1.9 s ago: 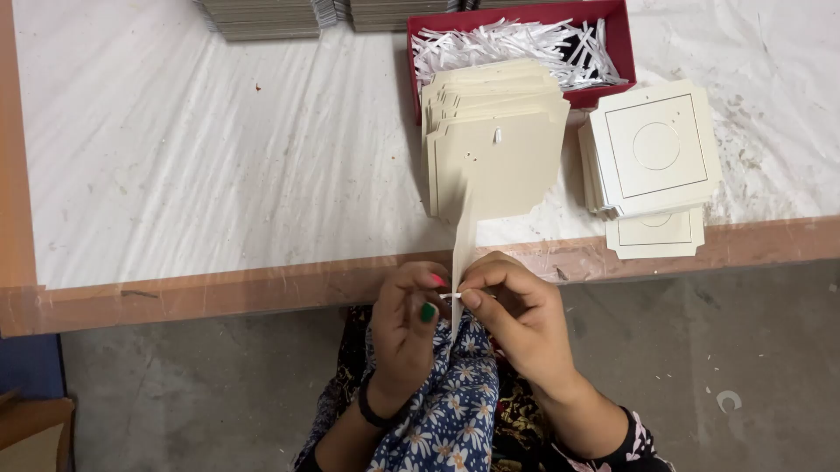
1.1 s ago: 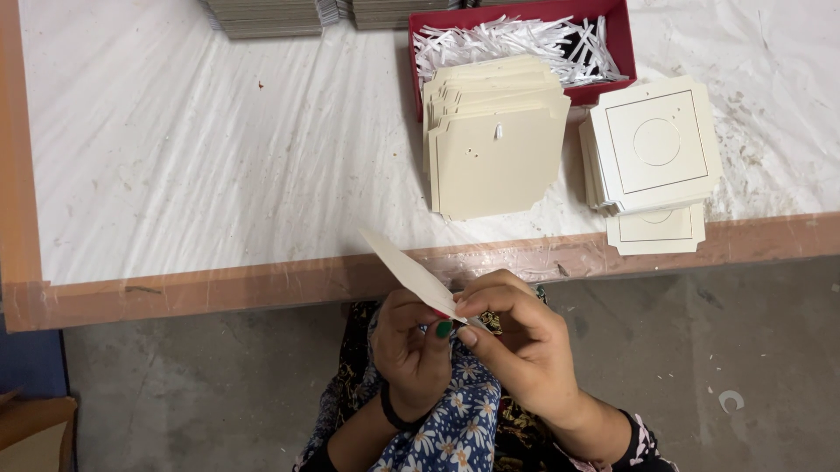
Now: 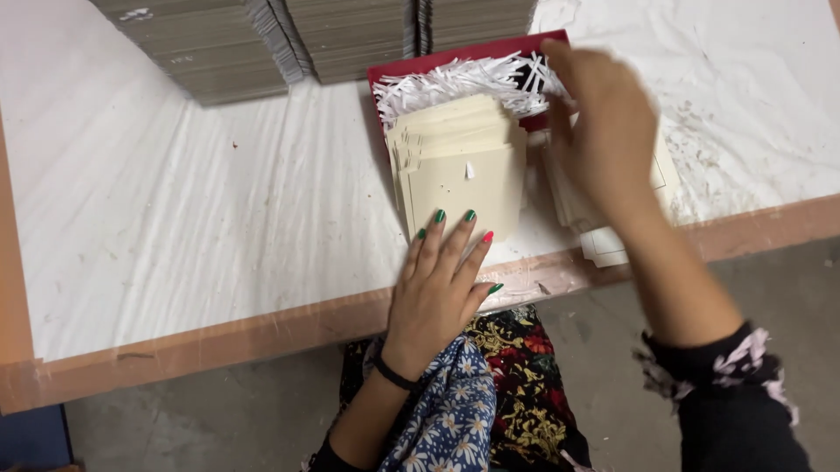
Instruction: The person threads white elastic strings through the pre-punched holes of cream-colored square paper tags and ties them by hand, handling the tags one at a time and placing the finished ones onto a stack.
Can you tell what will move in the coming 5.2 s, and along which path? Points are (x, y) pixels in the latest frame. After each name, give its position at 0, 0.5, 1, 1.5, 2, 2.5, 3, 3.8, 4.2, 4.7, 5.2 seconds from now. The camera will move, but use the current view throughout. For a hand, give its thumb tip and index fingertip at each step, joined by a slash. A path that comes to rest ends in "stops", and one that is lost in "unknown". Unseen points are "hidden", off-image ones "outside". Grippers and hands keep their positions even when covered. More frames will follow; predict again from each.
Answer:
cream square paper tag: (594, 169) (594, 169) (594, 169) (594, 169) (594, 169) (594, 169) (594, 169) (609, 174) (566, 301) (437, 299) (438, 298)
white elastic string: hidden hidden (544, 62) (510, 224) (436, 332) (430, 343) (423, 349) hidden hidden (440, 327) (423, 332)
left hand: (493, 288)/(486, 236) (490, 293)/(474, 243) (483, 294)/(467, 244) (456, 296)/(445, 289) (461, 362)/(451, 359) (426, 351)/(396, 310) (416, 357)/(384, 328) (412, 321)/(398, 302) (478, 372)/(448, 297) (411, 332)/(413, 318) (423, 336)/(409, 316)
right hand: (552, 106)/(545, 58) (527, 80)/(527, 66) (550, 73)/(551, 71) (517, 212)/(512, 211) (450, 332)/(443, 330) (437, 372)/(433, 334) (431, 362)/(432, 352) (646, 94)/(639, 101) (599, 231)/(585, 228) (445, 332)/(446, 321) (434, 337)/(435, 325)

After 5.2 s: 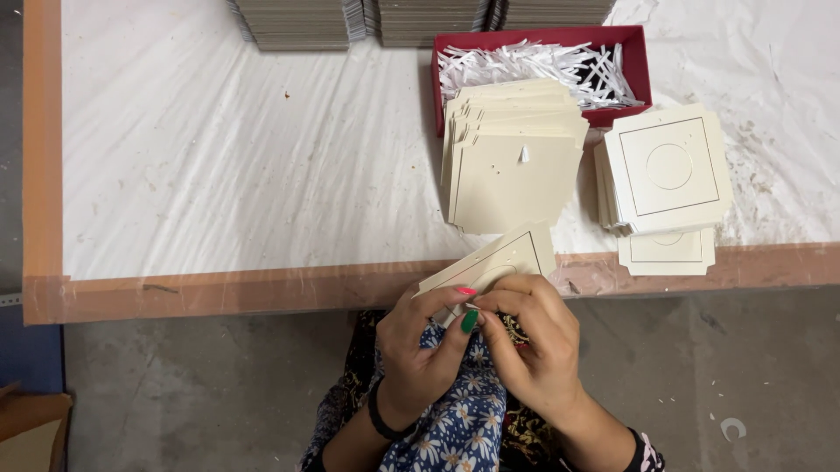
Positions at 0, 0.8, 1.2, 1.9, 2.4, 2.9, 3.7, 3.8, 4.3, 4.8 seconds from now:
cream square paper tag: (488, 275) (499, 281) (515, 281) (475, 262) (451, 251) (456, 275) (468, 304) (450, 297) (443, 305) (517, 218)
white elastic string: (472, 307) (506, 293) (508, 293) (510, 298) (492, 314) (472, 322) (477, 333) (476, 340) (479, 344) (541, 205)
left hand: (472, 311)/(461, 289) (456, 306)/(444, 285) (457, 311)/(460, 302) (492, 329)/(485, 319) (490, 319)/(473, 303) (456, 305)/(443, 306) (467, 327)/(456, 321) (465, 333)/(442, 327) (462, 343)/(447, 332) (532, 293)/(525, 265)
right hand: (482, 313)/(487, 301) (507, 299)/(508, 293) (507, 298)/(509, 294) (514, 299)/(498, 293) (494, 318)/(491, 311) (471, 333)/(468, 314) (481, 337)/(476, 329) (468, 370)/(472, 336) (475, 355)/(478, 335) (550, 190)/(564, 180)

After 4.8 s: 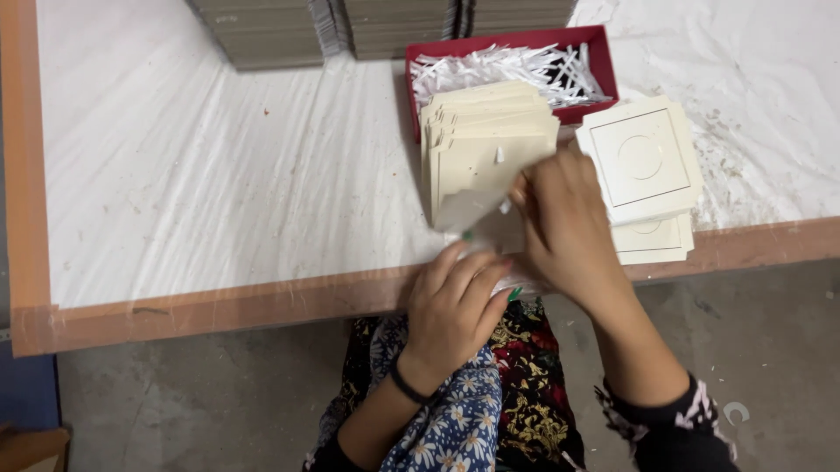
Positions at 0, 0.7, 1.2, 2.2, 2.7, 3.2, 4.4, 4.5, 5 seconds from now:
cream square paper tag: (483, 219) (492, 196) stops
white elastic string: (505, 206) (494, 165) stops
white elastic string: hidden hidden (559, 41) (471, 314) hidden hidden (467, 323) (446, 314) (455, 320)
left hand: (510, 292)/(502, 265) (520, 287)/(526, 236) (511, 279)/(508, 238) (478, 335)/(475, 331) (459, 323)/(457, 313) (458, 324)/(455, 318) (474, 348)/(469, 341) (465, 346)/(459, 340) (469, 338)/(468, 328)
right hand: (517, 192)/(529, 182) (543, 90)/(549, 77) (583, 60)/(586, 48) (481, 306)/(470, 314) (466, 315)/(464, 309) (465, 315)/(465, 307) (479, 312)/(467, 316) (490, 297)/(468, 289) (471, 327)/(462, 323)

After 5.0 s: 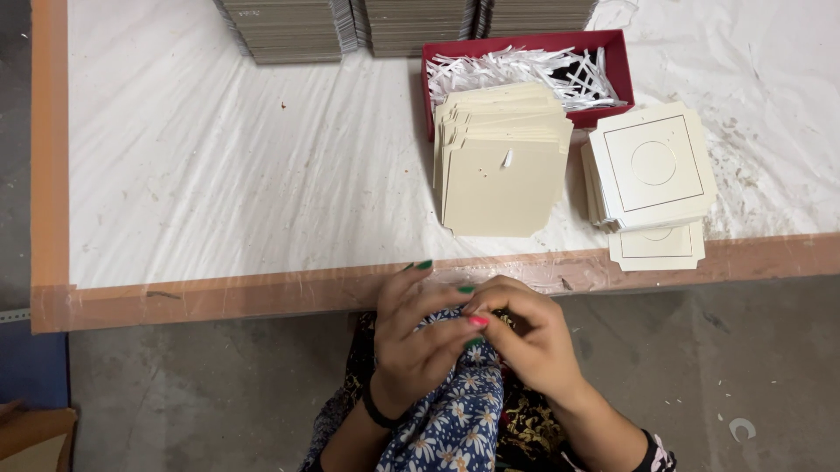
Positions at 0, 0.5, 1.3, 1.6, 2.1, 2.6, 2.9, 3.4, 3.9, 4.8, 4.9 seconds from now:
cream square paper tag: (652, 163) (652, 163) (652, 163) (652, 163) (652, 174) (670, 172) (611, 275) (474, 333) (485, 325) (477, 353) (480, 351)
white elastic string: (465, 315) (474, 318) (472, 327) (471, 315) hidden hidden hidden (486, 313) (515, 262) (484, 264) (492, 262)
left hand: (479, 333)/(478, 322) (468, 323)/(462, 309) (465, 325)/(441, 279) (462, 314)/(435, 272) (440, 300)/(436, 272) (430, 306)/(425, 280) (462, 320)/(455, 288) (487, 334)/(486, 314) (359, 284)/(372, 275) unknown
right hand: (481, 322)/(472, 318) (486, 324)/(482, 297) (473, 338)/(473, 326) (476, 323)/(478, 314) (679, 106)/(671, 107) (758, 90)/(751, 105) (683, 205)/(695, 207) (499, 289)/(503, 294) (517, 259)/(524, 261) (490, 266)/(495, 265) (497, 264)/(501, 263)

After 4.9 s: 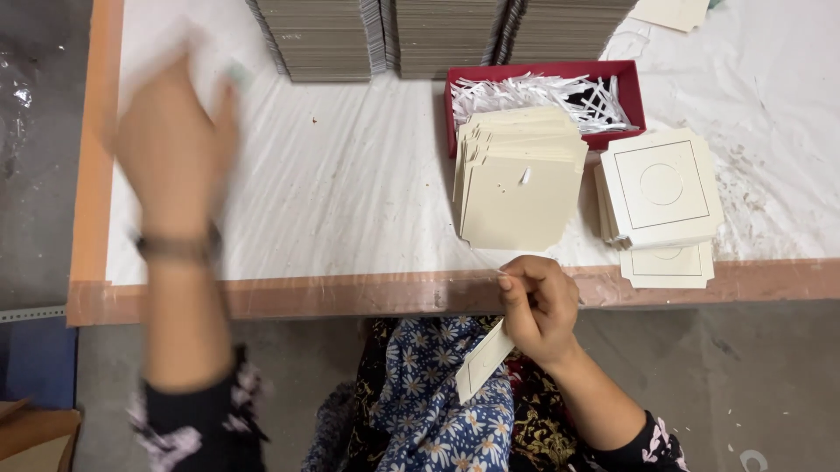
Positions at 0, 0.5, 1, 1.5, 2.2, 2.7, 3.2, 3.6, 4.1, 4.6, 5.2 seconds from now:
cream square paper tag: (487, 359) (477, 374) (479, 384) (478, 382) (501, 362) (490, 362) (504, 339) (502, 328) (495, 342) (482, 360) (494, 347)
white elastic string: (499, 271) (502, 279) (514, 289) (518, 290) (527, 351) (509, 332) (547, 303) (548, 290) (531, 302) (524, 341) (489, 354)
left hand: (225, 96)/(200, 80) (469, 356)/(470, 297) (481, 412)/(479, 338) (473, 383)/(477, 353) (457, 350)/(476, 332) (445, 350)/(460, 327) (434, 364)/(433, 338) (430, 405)/(440, 375) (418, 334)/(410, 290) (456, 336)/(457, 314) (477, 359)/(468, 344)
right hand: (504, 274)/(508, 273) (506, 284)/(510, 277) (518, 295)/(526, 290) (522, 293)/(531, 290) (542, 358)/(545, 353) (507, 335)/(518, 336) (543, 315)/(547, 305) (546, 301)/(550, 294) (535, 312)/(536, 304) (524, 348)/(532, 339) (489, 362)/(497, 349)

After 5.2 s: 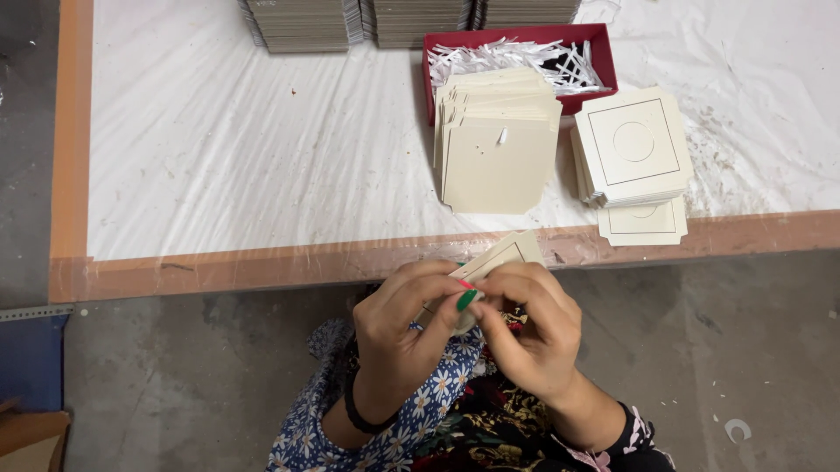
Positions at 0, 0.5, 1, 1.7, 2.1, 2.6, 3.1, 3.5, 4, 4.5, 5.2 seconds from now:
cream square paper tag: (483, 273) (470, 273) (483, 271) (430, 236) (416, 239) (457, 262) (448, 269) (429, 272) (480, 227) (478, 156) (489, 164)
white elastic string: (478, 291) (481, 282) (475, 289) (473, 294) (460, 292) (451, 297) (459, 297) (467, 306) (514, 223) (503, 179) (491, 131)
left hand: (466, 294)/(457, 280) (446, 291)/(443, 268) (453, 304)/(452, 289) (458, 321)/(459, 301) (449, 291)/(435, 284) (441, 298)/(433, 292) (456, 300)/(448, 294) (460, 307)/(443, 301) (453, 278)/(443, 268) (467, 166)/(395, 116) (464, 165)/(418, 123)
right hand: (477, 300)/(486, 285) (487, 290)/(488, 284) (482, 299)/(483, 295) (489, 305)/(478, 294) (469, 299)/(467, 292) (467, 297)/(465, 292) (470, 304)/(464, 299) (465, 318)/(466, 300) (532, 212)/(526, 216) (502, 113)/(517, 100) (502, 152)/(554, 100)

